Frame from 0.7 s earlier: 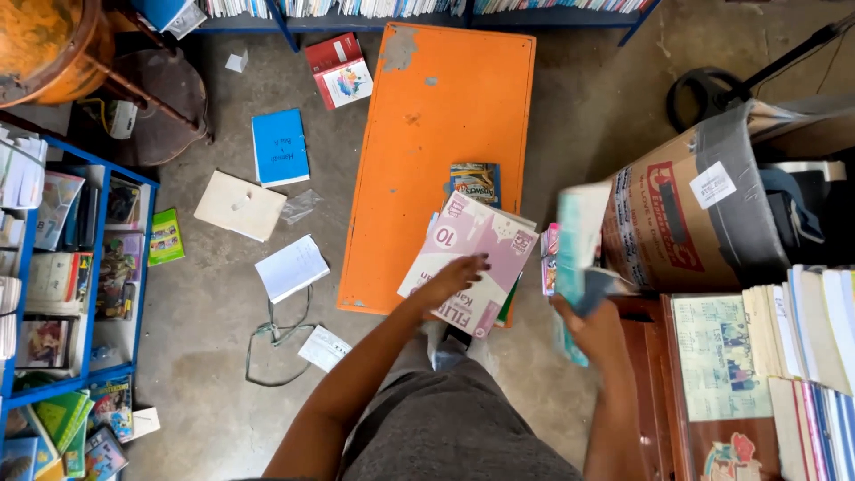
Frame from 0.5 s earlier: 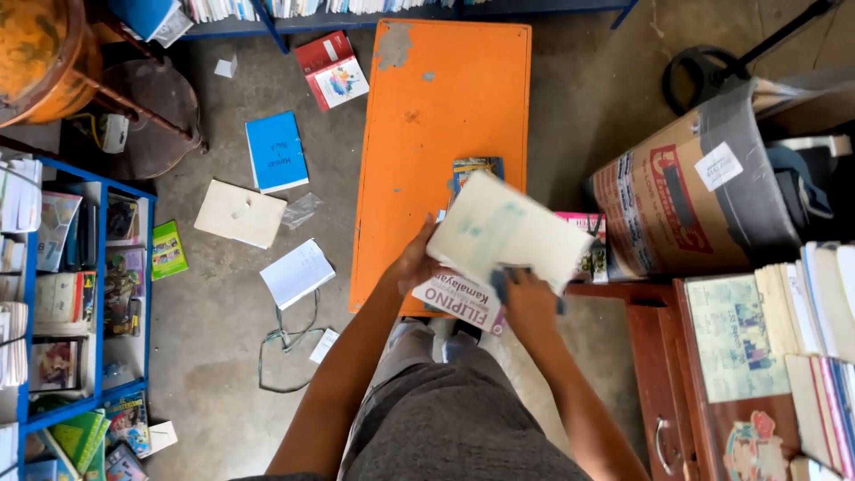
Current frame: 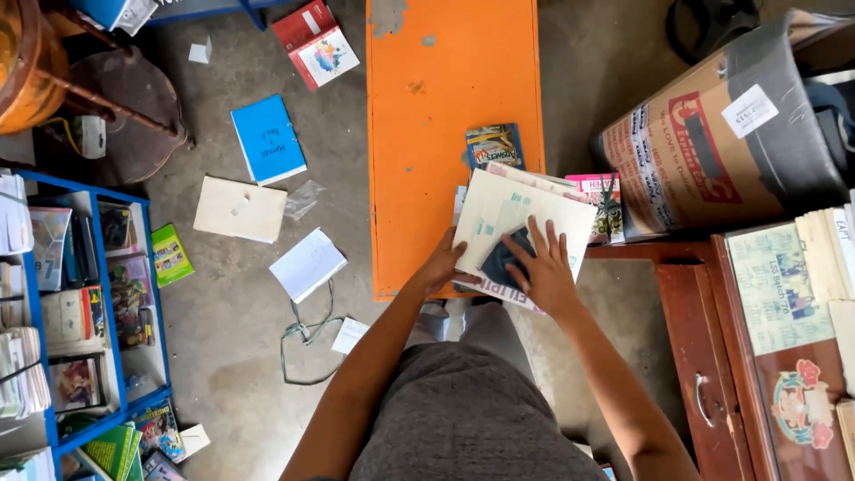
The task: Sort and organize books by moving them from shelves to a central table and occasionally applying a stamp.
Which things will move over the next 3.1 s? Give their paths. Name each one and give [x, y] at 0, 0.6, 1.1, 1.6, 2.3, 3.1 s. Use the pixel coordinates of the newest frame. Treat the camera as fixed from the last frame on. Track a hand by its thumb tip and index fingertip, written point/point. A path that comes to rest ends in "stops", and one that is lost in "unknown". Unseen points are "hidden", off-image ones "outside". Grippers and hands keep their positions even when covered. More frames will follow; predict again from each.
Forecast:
white and teal Filipino book: [525, 230] [521, 236] [523, 239] [521, 238] [564, 264] outside
dark blue wiping cloth: [509, 258] [544, 200] [485, 239] [529, 198] [534, 266] hidden
left hand: [468, 239]/[466, 225] [473, 249]/[469, 231] [475, 257]/[476, 234] [478, 247]/[470, 230] [514, 305]/[526, 252] outside/[670, 475]
right hand: [506, 265]/[502, 238] [549, 205]/[561, 181] [480, 261]/[468, 238] [514, 203]/[532, 173] [522, 289]/[529, 260] outside/[686, 473]

